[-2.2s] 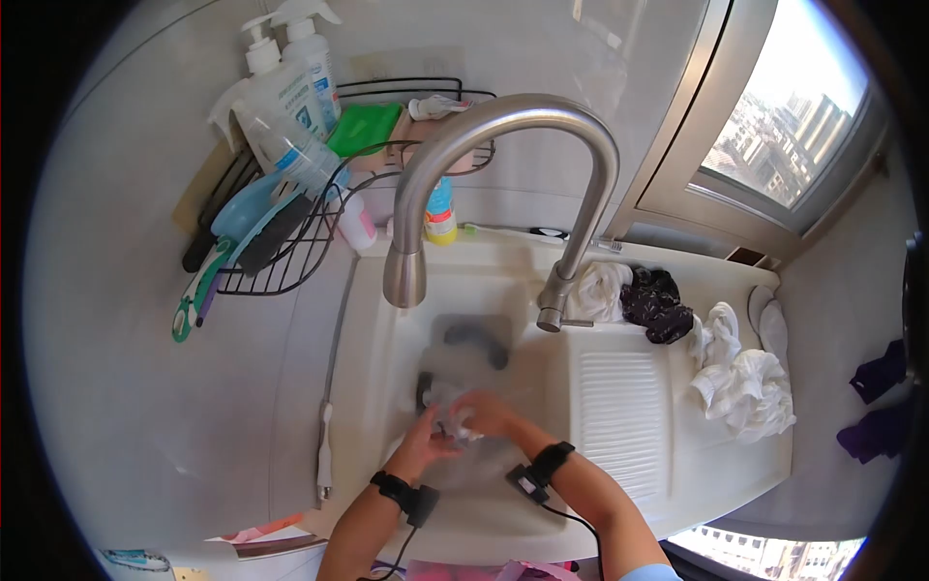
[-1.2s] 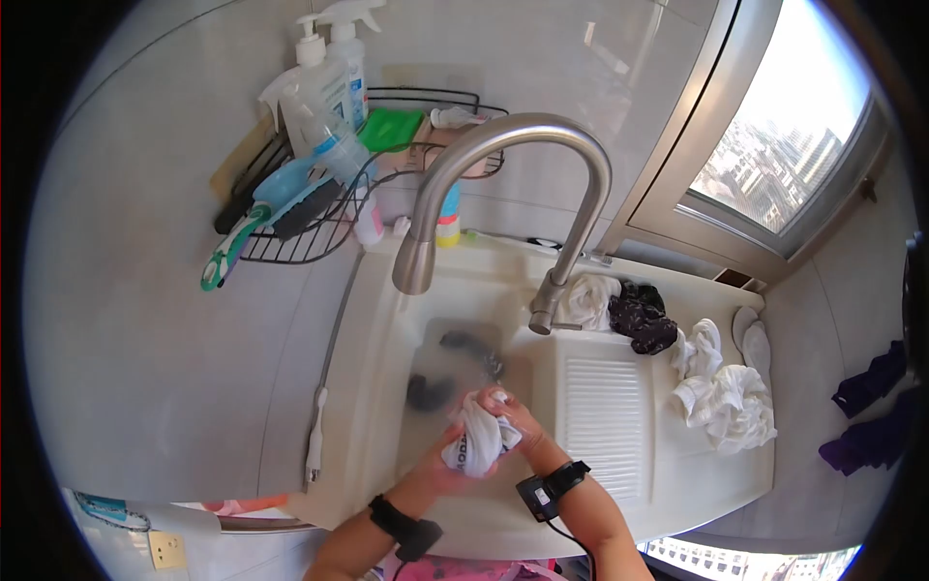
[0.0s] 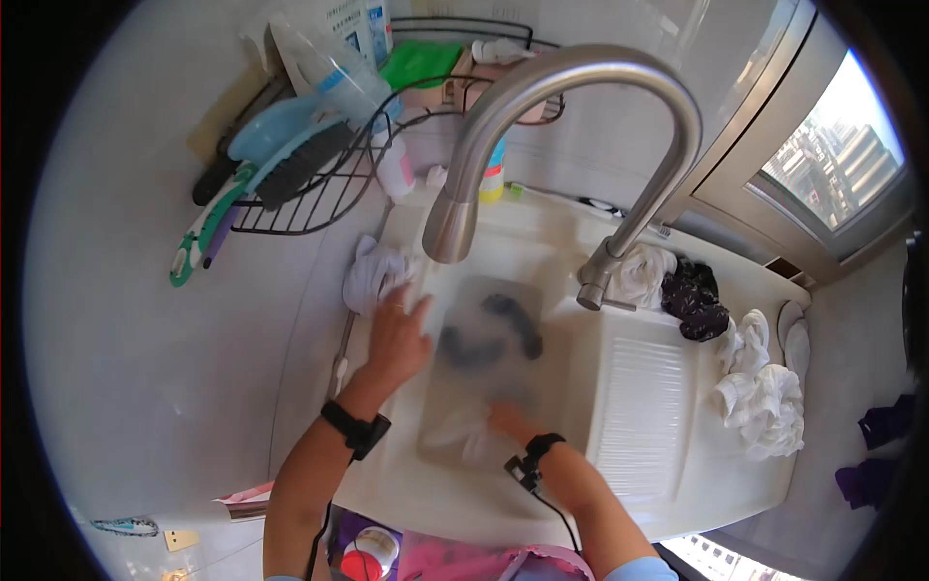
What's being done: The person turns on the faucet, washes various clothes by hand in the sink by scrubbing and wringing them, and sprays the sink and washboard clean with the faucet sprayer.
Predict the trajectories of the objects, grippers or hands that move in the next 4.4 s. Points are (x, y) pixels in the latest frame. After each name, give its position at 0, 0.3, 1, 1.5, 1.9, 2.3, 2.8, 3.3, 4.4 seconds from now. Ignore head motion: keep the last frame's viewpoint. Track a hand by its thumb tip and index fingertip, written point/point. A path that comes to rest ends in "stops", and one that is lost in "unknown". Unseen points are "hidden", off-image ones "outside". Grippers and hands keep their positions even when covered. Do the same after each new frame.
bunch of gray socks: (491, 336) (497, 330) (513, 330) (531, 389) (524, 417) (642, 400) (618, 424) (627, 372) (474, 366)
left hand: (424, 335)/(425, 296) (463, 362)/(464, 341) (511, 315)/(503, 315) (501, 413)/(495, 406) (498, 416)/(509, 380) (596, 410)/(606, 392) (633, 426)/(638, 410) (638, 397)/(643, 386) (442, 361)/(447, 374)
right hand: (492, 419)/(490, 408) (477, 433)/(464, 423) (505, 401)/(511, 397) (560, 372)/(549, 350) (546, 420)/(547, 397) (678, 393)/(688, 381) (644, 431)/(646, 421) (650, 396)/(653, 392) (479, 383)/(485, 375)

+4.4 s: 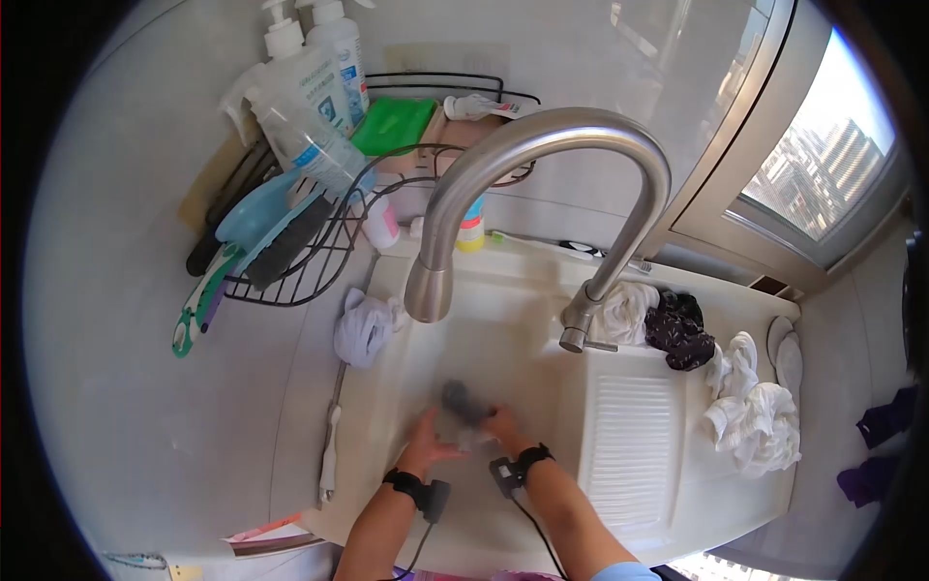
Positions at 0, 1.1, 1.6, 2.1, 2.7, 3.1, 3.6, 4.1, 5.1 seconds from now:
bunch of gray socks: (464, 408) (458, 443) (533, 468) (540, 486) (401, 383) (389, 329) (359, 357) stops
left hand: (432, 406)/(439, 417) (457, 419)/(468, 423) (551, 476)/(550, 464) (569, 507)/(568, 475) (414, 413)/(386, 369) (385, 343)/(383, 319) (465, 412)/(473, 396) (510, 444)/(512, 438) (455, 511)/(450, 504)
right hand: (471, 424)/(476, 416) (449, 460)/(457, 453) (543, 437)/(533, 433) (552, 457)/(545, 447) (574, 442)/(578, 422) (600, 449)/(601, 431) (606, 445)/(606, 429) (608, 436)/(611, 421) (610, 439)/(615, 425)

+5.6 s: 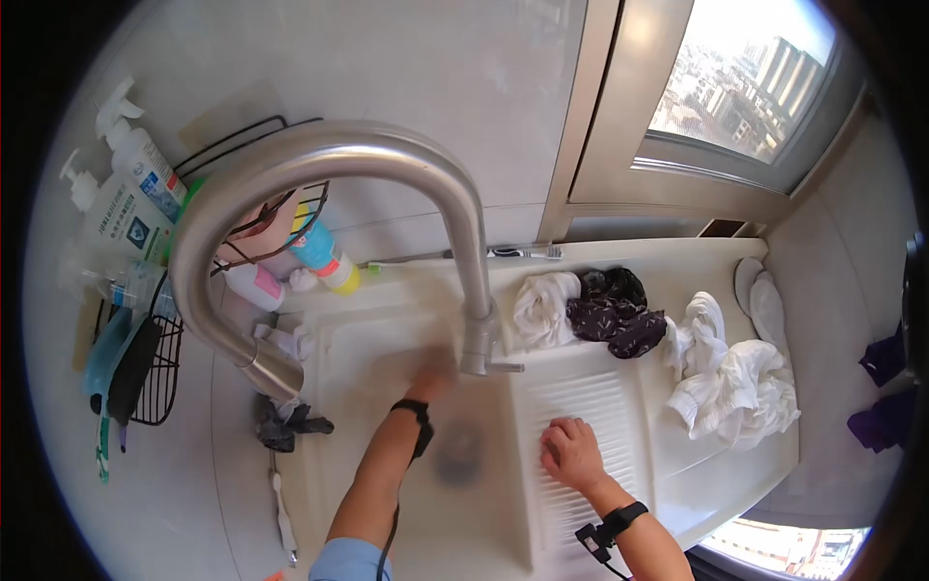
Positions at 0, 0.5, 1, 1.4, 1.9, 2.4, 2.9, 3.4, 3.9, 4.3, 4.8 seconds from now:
steel faucet sprayer head: (271, 372) (271, 372) (271, 383) (326, 494) (313, 477) (323, 479) (341, 480) (355, 489) (416, 476) (342, 408) (325, 509)
left hand: (438, 376)/(435, 370) (343, 370)/(338, 344) (279, 365)/(259, 331) (334, 473)/(304, 445) (325, 441)/(319, 445) (338, 450)/(327, 451) (349, 455)/(339, 455) (362, 461)/(352, 462) (397, 451)/(386, 441) (361, 393)/(343, 390) (346, 488)/(336, 477)
right hand: (550, 448)/(549, 439) (551, 454)/(552, 445) (549, 454)/(549, 445) (527, 410)/(519, 380) (497, 381)/(463, 362) (495, 384)/(464, 365) (491, 382)/(464, 365) (492, 447)/(477, 417) (589, 485)/(598, 452) (549, 394)/(573, 362) (530, 439)/(532, 408)

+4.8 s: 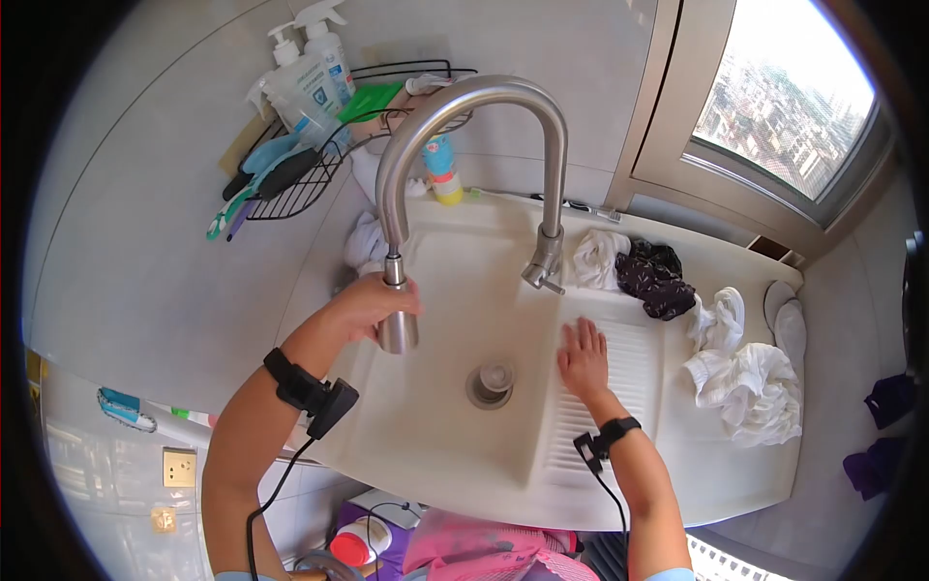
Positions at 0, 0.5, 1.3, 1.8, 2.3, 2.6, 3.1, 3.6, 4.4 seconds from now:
steel faucet sprayer head: (396, 315) (434, 259) (395, 209) stops
white underwear: (598, 260) (598, 260) (598, 260) (598, 260) (598, 260) (580, 285) (451, 392) (467, 377) (481, 359)
dark patterned clothes bundle: (655, 277) (655, 277) (655, 277) (655, 277) (666, 274) (645, 294) (481, 437) stops
left hand: (422, 300)/(415, 294) (447, 246)/(437, 237) (411, 195)/(381, 174) (509, 390)/(517, 368) (502, 398)/(512, 378) (510, 354)/(510, 335) (442, 366)/(443, 371) (402, 329)/(432, 338) (391, 306)/(401, 305)
right hand: (562, 354)/(571, 327) (564, 388)/(565, 362) (564, 388)/(565, 360) (564, 382)/(567, 355) (616, 266)/(642, 245) (589, 307)/(605, 287) (479, 398)/(478, 393) (521, 337)/(499, 338) (574, 329)/(549, 331)

